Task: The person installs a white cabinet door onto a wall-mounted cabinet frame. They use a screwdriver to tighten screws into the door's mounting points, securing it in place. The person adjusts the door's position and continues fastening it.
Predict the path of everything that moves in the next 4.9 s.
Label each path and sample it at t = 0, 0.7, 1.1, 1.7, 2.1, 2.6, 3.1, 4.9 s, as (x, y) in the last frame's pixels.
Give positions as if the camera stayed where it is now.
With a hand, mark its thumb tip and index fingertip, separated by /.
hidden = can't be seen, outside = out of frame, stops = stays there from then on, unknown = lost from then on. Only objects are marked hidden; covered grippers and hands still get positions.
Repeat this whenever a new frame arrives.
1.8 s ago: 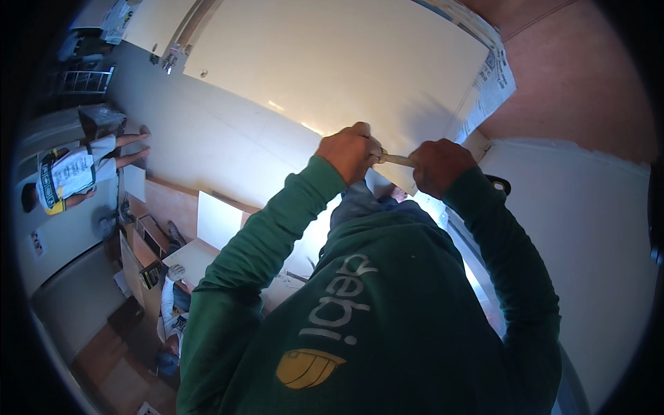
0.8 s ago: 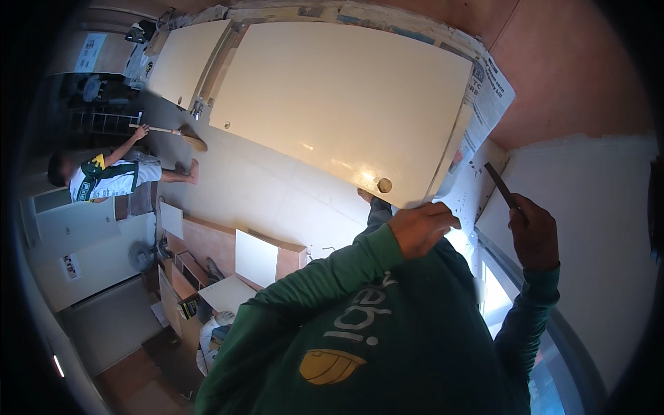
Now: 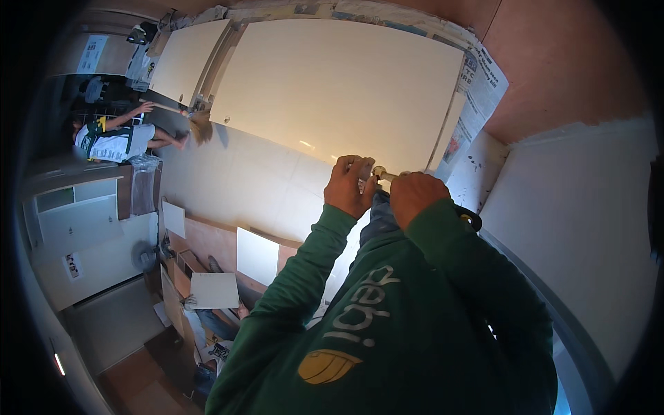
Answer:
metal file with black and yellow handle: (413, 189) (407, 193) (407, 194) (377, 218) (401, 215) (414, 216) (428, 251) (442, 205)
small piece of sandpaper: (365, 172) (358, 176) (361, 176) (367, 160) (371, 160) (369, 166) (370, 165) (387, 161)
left hand: (373, 180)/(370, 162) (365, 177)/(363, 161) (370, 183)/(368, 163) (369, 180)/(371, 162) (369, 180)/(375, 163) (371, 176)/(379, 162) (383, 159)/(379, 160) (385, 185)/(393, 168)
right hand: (398, 192)/(404, 194) (395, 195)/(400, 191) (398, 199)/(402, 200) (373, 206)/(378, 209) (392, 216)/(394, 205) (410, 217)/(410, 211) (426, 249)/(427, 244) (431, 197)/(436, 199)

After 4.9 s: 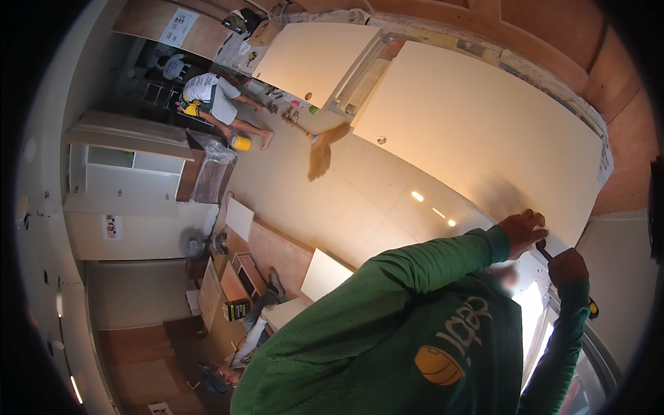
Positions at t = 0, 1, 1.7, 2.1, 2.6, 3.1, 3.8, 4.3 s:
metal file with black and yellow handle: (563, 273) (542, 286) (541, 252) (543, 260) (532, 254) (550, 257) (568, 297) (576, 288)
small piece of sandpaper: (537, 226) (537, 230) (530, 197) (532, 197) (533, 203) (533, 205) (533, 206) (537, 184)
left hand: (530, 249)/(544, 234) (527, 250)/(544, 230) (524, 216)/(537, 198) (522, 212)/(537, 198) (526, 221)/(538, 204) (523, 225)/(535, 213) (527, 205)/(531, 206) (545, 191)/(539, 182)
right hand: (557, 265)/(559, 266) (538, 279)/(536, 279) (536, 249)/(535, 250) (541, 256)/(539, 259) (529, 248)/(528, 251) (545, 251)/(542, 251) (567, 294)/(566, 291) (575, 289)/(577, 277)

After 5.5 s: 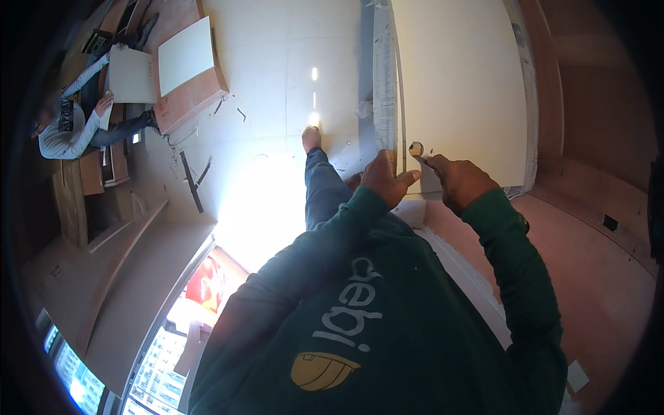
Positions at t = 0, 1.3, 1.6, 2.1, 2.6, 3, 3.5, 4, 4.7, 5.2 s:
metal file with black and yellow handle: (456, 182) (462, 184) (448, 187) (442, 191) (437, 194) (432, 201) (431, 200) (430, 199) (427, 201) (441, 203)
right hand: (446, 175)/(437, 164) (448, 178)/(438, 160) (433, 177)/(430, 168) (436, 179)/(432, 177) (431, 187)/(423, 171) (428, 193)/(419, 172) (427, 177)/(424, 174) (421, 172)/(416, 170) (421, 173)/(414, 169) (430, 181)/(421, 175)

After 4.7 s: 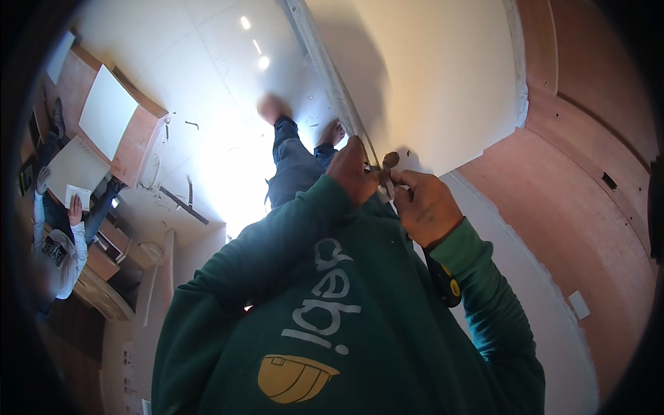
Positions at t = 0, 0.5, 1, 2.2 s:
metal file with black and yellow handle: (413, 220) (428, 201) (435, 185) (449, 148)
left hand: (390, 172)/(371, 148) (389, 170)/(373, 146) (395, 158)/(372, 137) (393, 144)/(368, 123)
right hand: (401, 190)/(392, 182) (412, 182)/(401, 172) (406, 176)/(402, 173) (429, 154)/(411, 142)

